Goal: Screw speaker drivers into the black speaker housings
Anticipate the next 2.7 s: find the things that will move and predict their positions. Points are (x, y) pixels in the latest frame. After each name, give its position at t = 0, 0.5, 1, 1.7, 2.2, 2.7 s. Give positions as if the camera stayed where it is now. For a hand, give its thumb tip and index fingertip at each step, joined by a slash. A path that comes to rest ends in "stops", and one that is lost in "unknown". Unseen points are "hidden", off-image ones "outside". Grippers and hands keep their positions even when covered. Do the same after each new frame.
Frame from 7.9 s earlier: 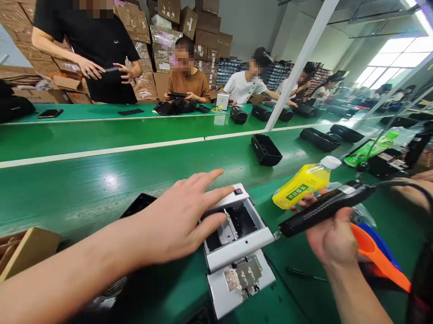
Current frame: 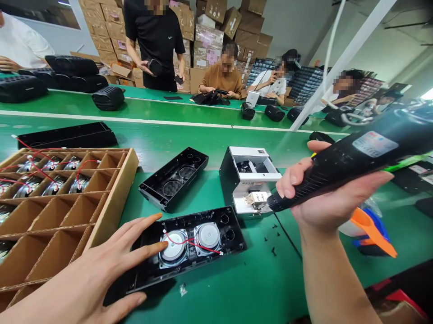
black electric screwdriver: (352, 160) (256, 194) (135, 237) (117, 245) (110, 253) hidden
black speaker housing: hidden (183, 250) (173, 260) (169, 261) stops

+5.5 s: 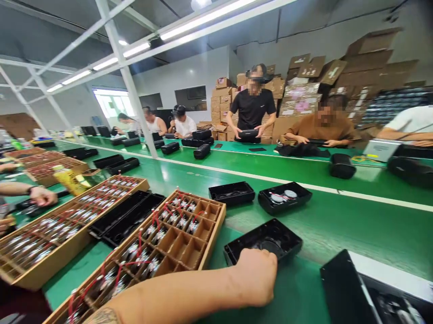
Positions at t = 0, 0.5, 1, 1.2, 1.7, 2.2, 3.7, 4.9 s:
black speaker housing: (264, 245) (276, 288) (266, 299) stops
round speaker driver with red wire: hidden hidden hidden (120, 270) (135, 262) (107, 280) outside (244, 298)
round speaker driver with red wire: hidden hidden (63, 292) (63, 292) (74, 278) outside outside (301, 277)
left hand: (273, 294)/(271, 270) outside (115, 263)/(128, 257) (125, 260)/(138, 250) (142, 243)/(143, 238) (107, 249)/(120, 246) outside (242, 314)/(244, 301)

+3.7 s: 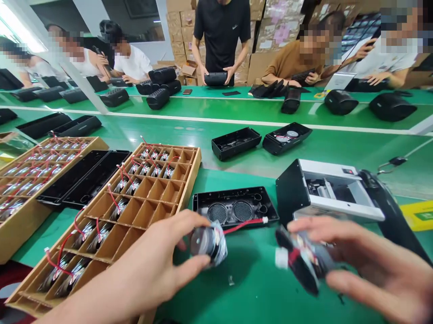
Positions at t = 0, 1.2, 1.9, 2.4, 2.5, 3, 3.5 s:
round speaker driver with red wire: (208, 244) (220, 213) (216, 206) (223, 210) (226, 211) (219, 210) (218, 209)
round speaker driver with red wire: (304, 258) (267, 184) (291, 185) (275, 186) (262, 191) (240, 206) (240, 208)
left hand: (204, 255)/(212, 234) (219, 222)/(221, 215) (238, 216)/(235, 215) (231, 212)/(231, 210) (220, 214)/(222, 216) (221, 218)/(220, 224) (221, 219)/(219, 225)
right hand: (316, 249)/(301, 223) (275, 196)/(274, 181) (304, 196)/(300, 175) (283, 195)/(282, 179) (269, 199)/(268, 183) (250, 215)/(239, 205) (248, 215)/(238, 207)

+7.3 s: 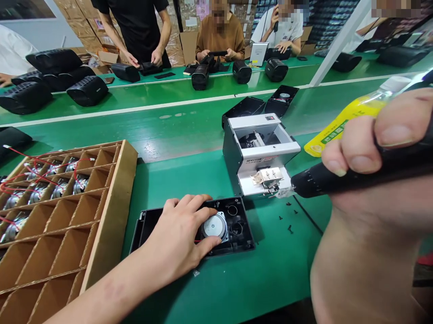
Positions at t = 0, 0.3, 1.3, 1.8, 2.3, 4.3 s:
black electric screwdriver: hidden hidden (317, 169) (277, 142) (263, 150) hidden
black speaker housing: (193, 230) (194, 231) (204, 244) (203, 241) (204, 240) (215, 245)
left hand: (216, 235)/(217, 215) (201, 264)/(212, 224) (207, 274)/(220, 237) (202, 266)/(221, 236) (202, 265)/(221, 235) (189, 282)/(218, 246)

